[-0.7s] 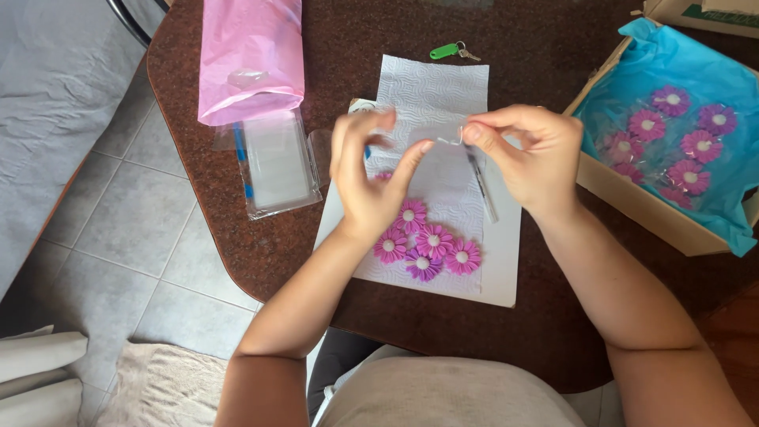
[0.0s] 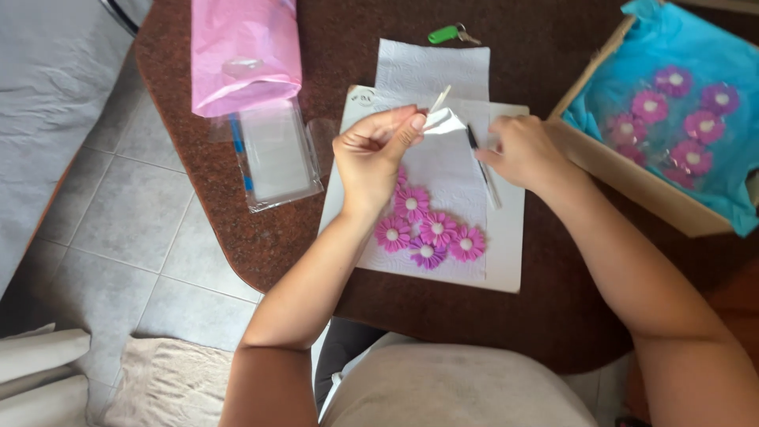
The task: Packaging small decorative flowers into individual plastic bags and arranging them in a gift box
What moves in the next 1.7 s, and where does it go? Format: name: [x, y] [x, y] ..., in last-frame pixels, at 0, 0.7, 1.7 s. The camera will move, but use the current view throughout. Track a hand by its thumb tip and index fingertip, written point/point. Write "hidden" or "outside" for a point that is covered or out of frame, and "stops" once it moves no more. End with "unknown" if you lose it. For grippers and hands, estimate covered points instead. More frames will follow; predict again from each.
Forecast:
small clear plastic bag: [441, 119] [460, 134] [456, 144]
slim black and silver pen-like tool: [483, 166] [562, 62] [474, 105]
left hand: [420, 119]/[410, 107] [442, 139]/[435, 124] [437, 141]/[434, 123]
right hand: [480, 156]/[491, 137] [604, 27]/outside [473, 107]/[498, 78]

